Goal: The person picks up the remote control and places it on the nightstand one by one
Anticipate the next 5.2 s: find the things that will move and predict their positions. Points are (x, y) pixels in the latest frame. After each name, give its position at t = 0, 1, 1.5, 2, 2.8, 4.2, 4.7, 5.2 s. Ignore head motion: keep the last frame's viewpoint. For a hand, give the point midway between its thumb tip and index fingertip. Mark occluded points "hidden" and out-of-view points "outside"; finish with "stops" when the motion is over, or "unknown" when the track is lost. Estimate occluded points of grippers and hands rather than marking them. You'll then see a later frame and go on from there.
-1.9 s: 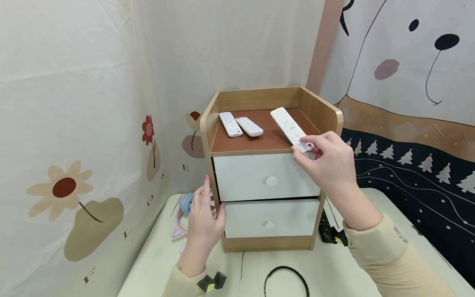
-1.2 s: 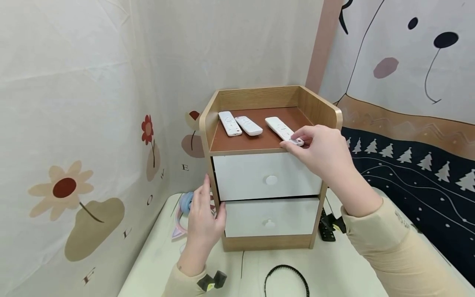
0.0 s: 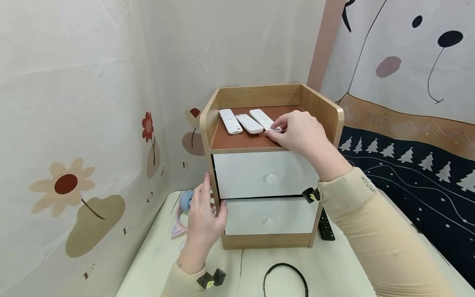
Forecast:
right hand: (263, 131) (262, 129) (265, 128) (272, 125) (305, 140) (333, 200) (327, 216) (325, 223)

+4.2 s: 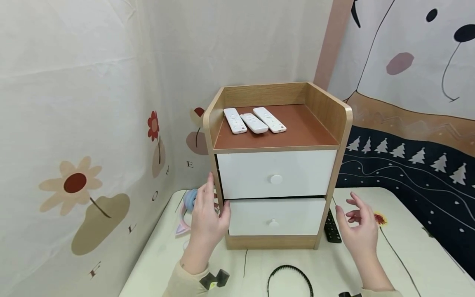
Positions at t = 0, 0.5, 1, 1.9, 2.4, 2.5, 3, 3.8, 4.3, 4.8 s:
black remote control: (331, 226) (331, 226) (331, 226) (331, 227) (332, 227) (332, 227) (334, 226) (335, 222) (340, 212) (349, 186)
right hand: (340, 201) (333, 217) (331, 224) (326, 233) (327, 234) (327, 235) (329, 236) (331, 230) (338, 221) (347, 195)

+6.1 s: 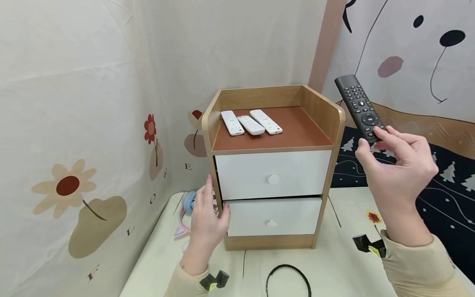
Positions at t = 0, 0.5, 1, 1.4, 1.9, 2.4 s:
black remote control: (361, 110) (333, 116) (313, 134) (307, 132) (301, 129) (294, 126)
right hand: (368, 133) (341, 141) (318, 150) (310, 147) (299, 141) (294, 135)

